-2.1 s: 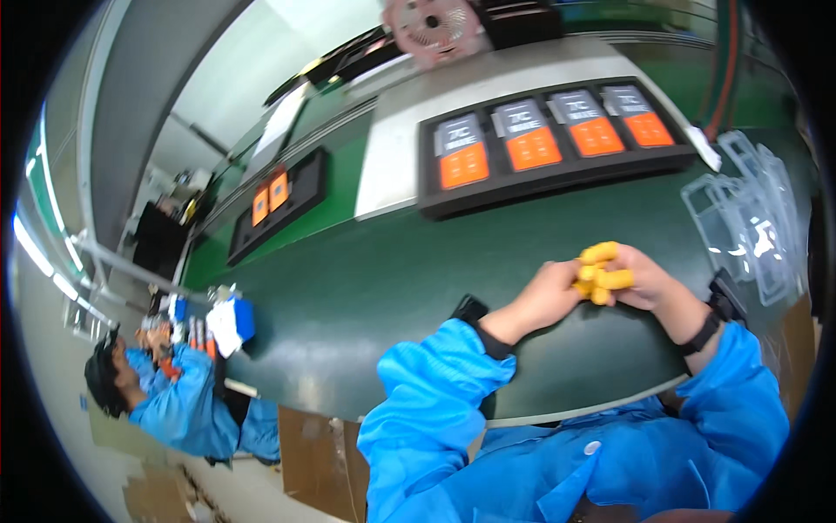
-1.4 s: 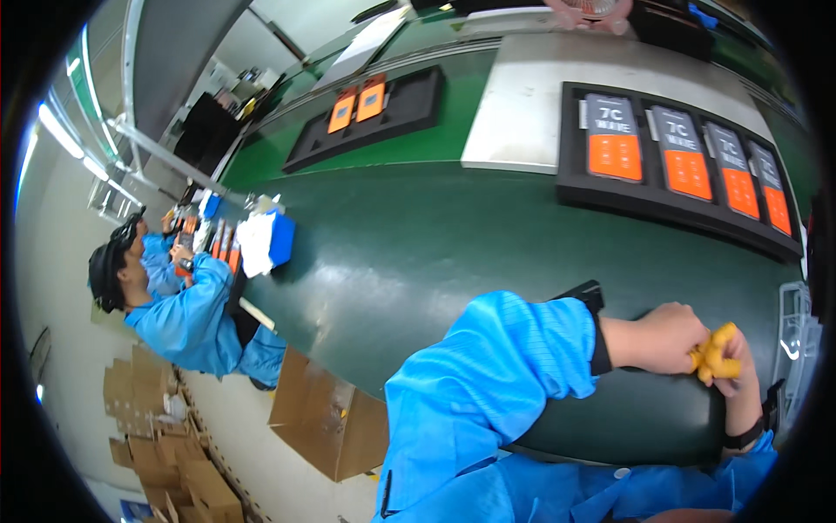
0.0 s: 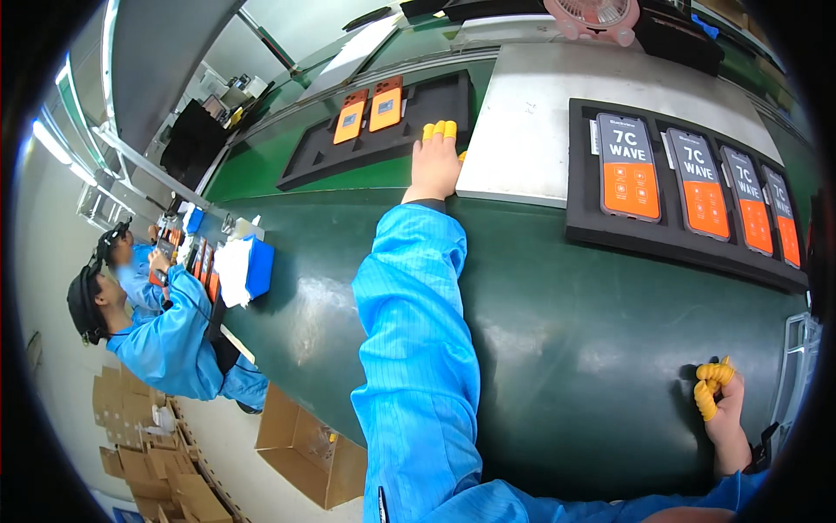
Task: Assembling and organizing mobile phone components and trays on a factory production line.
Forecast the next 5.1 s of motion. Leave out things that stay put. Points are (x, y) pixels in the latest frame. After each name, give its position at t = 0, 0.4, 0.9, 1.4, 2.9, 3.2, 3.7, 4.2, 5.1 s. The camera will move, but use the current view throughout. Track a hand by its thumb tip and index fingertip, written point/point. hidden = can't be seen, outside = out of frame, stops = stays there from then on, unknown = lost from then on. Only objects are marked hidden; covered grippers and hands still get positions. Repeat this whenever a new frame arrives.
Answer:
black foam tray: (379, 131) (394, 126) (369, 189) (392, 387) (623, 455) stops
orange smartphone: (385, 105) (400, 102) (377, 146) (405, 279) (543, 316) (529, 313) (510, 300) (534, 360) (721, 466)
orange smartphone: (349, 118) (365, 105) (348, 138) (339, 286) (524, 394) stops
clear phone case: hidden hidden hidden hidden (742, 407) (733, 445) (700, 452) (709, 450) (709, 450)
left hand: (464, 156)/(450, 128) (429, 167)/(431, 155) (301, 221)/(322, 222) (373, 370)/(387, 347) (553, 391)/(523, 370) (539, 378)/(496, 359) (499, 361)/(464, 343) (522, 381)/(523, 346) (650, 470)/(693, 421)
right hand: (696, 388)/(701, 382) (687, 393)/(693, 388) (669, 386)/(672, 379) (673, 356)/(672, 350) (766, 391)/(760, 381) (736, 474)/(736, 459) (695, 470)/(701, 461) (706, 461)/(721, 439) (698, 483)/(715, 461)

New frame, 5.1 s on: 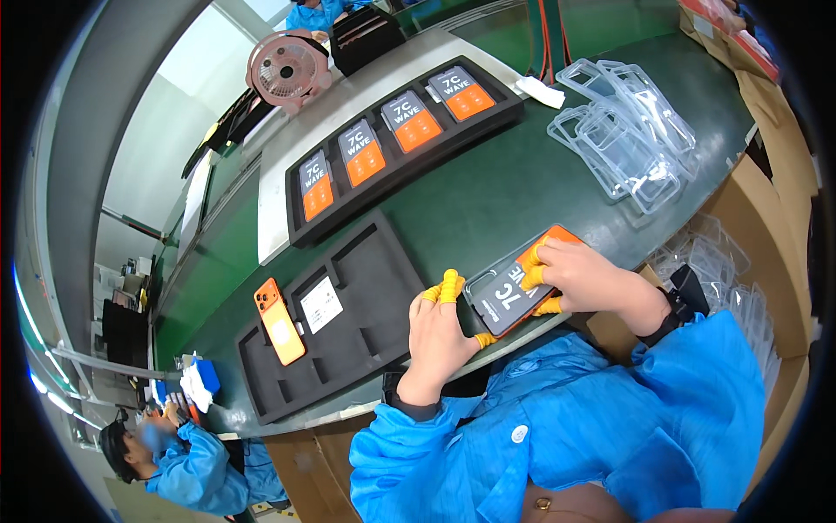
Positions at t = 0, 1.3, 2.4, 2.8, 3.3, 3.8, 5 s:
orange smartphone: (525, 281) (483, 280) (498, 266) (498, 258) (330, 304) (324, 323) (323, 327)
clear phone case: (516, 280) (483, 278) (498, 266) (498, 258) (330, 304) (324, 323) (323, 327)
clear phone case: hidden hidden hidden hidden (621, 157) (618, 157) (508, 260)
left hand: (483, 330)/(458, 276) (466, 299)/(446, 285) (507, 321)/(502, 301) (498, 312)/(487, 299) (320, 336)/(320, 319) (317, 352)/(318, 345) (277, 340)/(265, 342)
right hand: (543, 308)/(531, 282) (493, 291)/(504, 253) (504, 270)/(493, 258) (504, 267)/(500, 247) (617, 170)/(631, 148) (614, 166)/(618, 152) (536, 284)/(534, 278)

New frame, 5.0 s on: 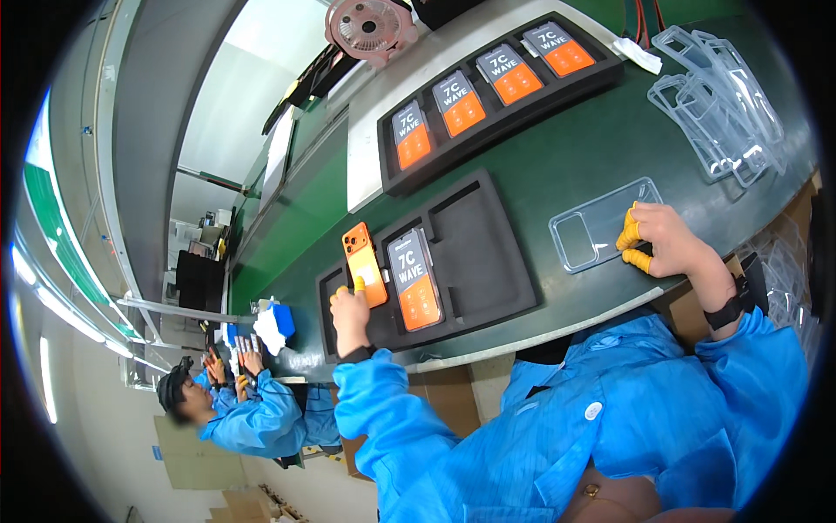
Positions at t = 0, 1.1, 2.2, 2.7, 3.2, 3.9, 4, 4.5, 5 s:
orange smartphone: (364, 264) (566, 229) (605, 241) (615, 249) (607, 255) (595, 238) (594, 238) (600, 231) (575, 237)
clear phone case: (605, 225) (640, 212) (640, 212) (608, 244) (604, 261) (595, 237) (595, 238) (600, 231) (575, 237)
left hand: (361, 287)/(348, 289) (558, 266)/(556, 259) (583, 282)/(546, 239) (585, 280)/(558, 223) (609, 319)/(544, 235) (595, 271)/(570, 250) (594, 271)/(570, 253) (577, 258)/(558, 244) (551, 260)/(535, 238)
right hand: (629, 255)/(628, 248) (570, 197)/(558, 193) (628, 272)/(598, 204) (637, 281)/(618, 218) (625, 298)/(599, 195) (595, 266)/(609, 185) (593, 274)/(607, 182) (608, 244)/(624, 207) (590, 253)/(613, 216)

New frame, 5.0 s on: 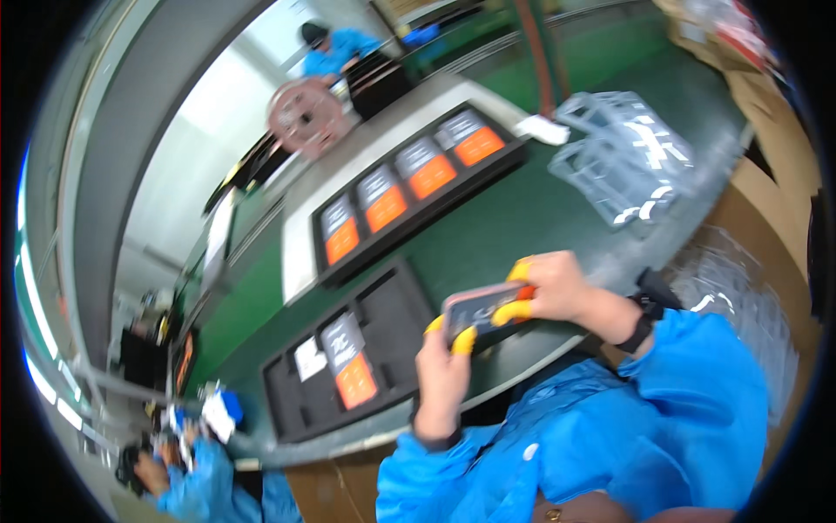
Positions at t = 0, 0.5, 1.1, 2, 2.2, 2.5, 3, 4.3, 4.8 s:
black foam tray: (353, 353) (353, 353) (353, 353) (353, 353) (353, 353) (362, 351) (354, 210) (398, 185) (398, 183)
orange smartphone: (349, 360) (349, 360) (349, 360) (349, 360) (349, 360) (351, 359) (351, 199) (404, 166) (405, 162)
orange smartphone: (486, 311) (483, 296) (499, 267) (309, 383) (315, 379) (318, 382) (298, 254) (362, 199) (362, 195)
clear phone case: (349, 360) (349, 360) (349, 360) (349, 360) (349, 360) (352, 358) (352, 198) (404, 166) (405, 162)
clear phone case: (486, 311) (487, 296) (499, 268) (309, 383) (315, 379) (318, 382) (298, 254) (362, 199) (362, 195)
left hand: (468, 335)/(451, 319) (522, 344)/(508, 330) (514, 326)/(503, 315) (299, 406)/(311, 402) (291, 402)/(285, 403) (281, 432)/(286, 435) (244, 354)/(247, 342) (294, 278)/(292, 272) (409, 298)/(387, 279)
right hand: (501, 322)/(518, 285) (490, 297)/(480, 289) (502, 278)/(504, 273) (452, 324)/(449, 295) (455, 341)/(456, 300) (433, 356)/(445, 308) (497, 135)/(492, 107) (498, 120)/(514, 107) (643, 106)/(663, 91)

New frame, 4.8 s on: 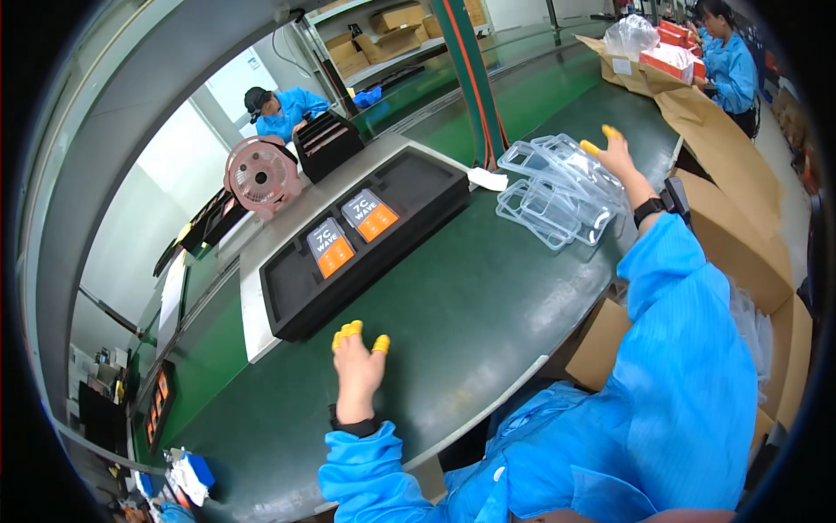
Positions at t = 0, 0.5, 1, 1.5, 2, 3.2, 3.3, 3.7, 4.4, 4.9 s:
bunch of clear phone cases: hidden hidden hidden (644, 310) (644, 310) (644, 310) (644, 310) (648, 321) (640, 335) (651, 307)
left hand: (379, 345)/(356, 327) (405, 346)/(380, 328) (387, 348)/(369, 331) (382, 347)/(366, 330) (374, 348)/(361, 333) (374, 348)/(362, 334) (375, 348)/(363, 334) (372, 346)/(361, 333) (372, 346)/(363, 333) (379, 345)/(368, 333)
right hand: (584, 147)/(601, 130) (582, 196)/(586, 199) (620, 188)/(622, 182) (651, 312)/(663, 299) (620, 357)/(617, 350) (611, 317)/(606, 303) (615, 321)/(610, 309) (659, 317)/(657, 308) (635, 345)/(635, 340) (655, 314)/(656, 308)

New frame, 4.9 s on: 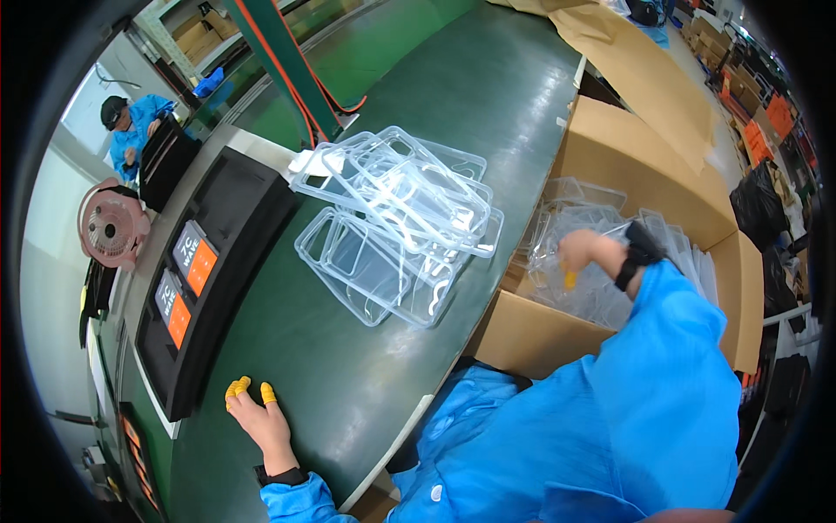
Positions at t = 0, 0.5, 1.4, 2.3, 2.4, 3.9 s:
bunch of clear phone cases: (564, 261) (514, 122) (418, 158) stops
left hand: (261, 393)/(246, 384) (267, 387)/(249, 377) (242, 382)/(237, 383) (161, 416)/(150, 426) (158, 414)/(148, 425) (158, 464)/(157, 469)
right hand: (570, 268)/(570, 260) (491, 110)/(475, 85) (337, 388)/(313, 364) (299, 355)/(307, 352) (299, 354)/(307, 351) (276, 372)/(287, 365)

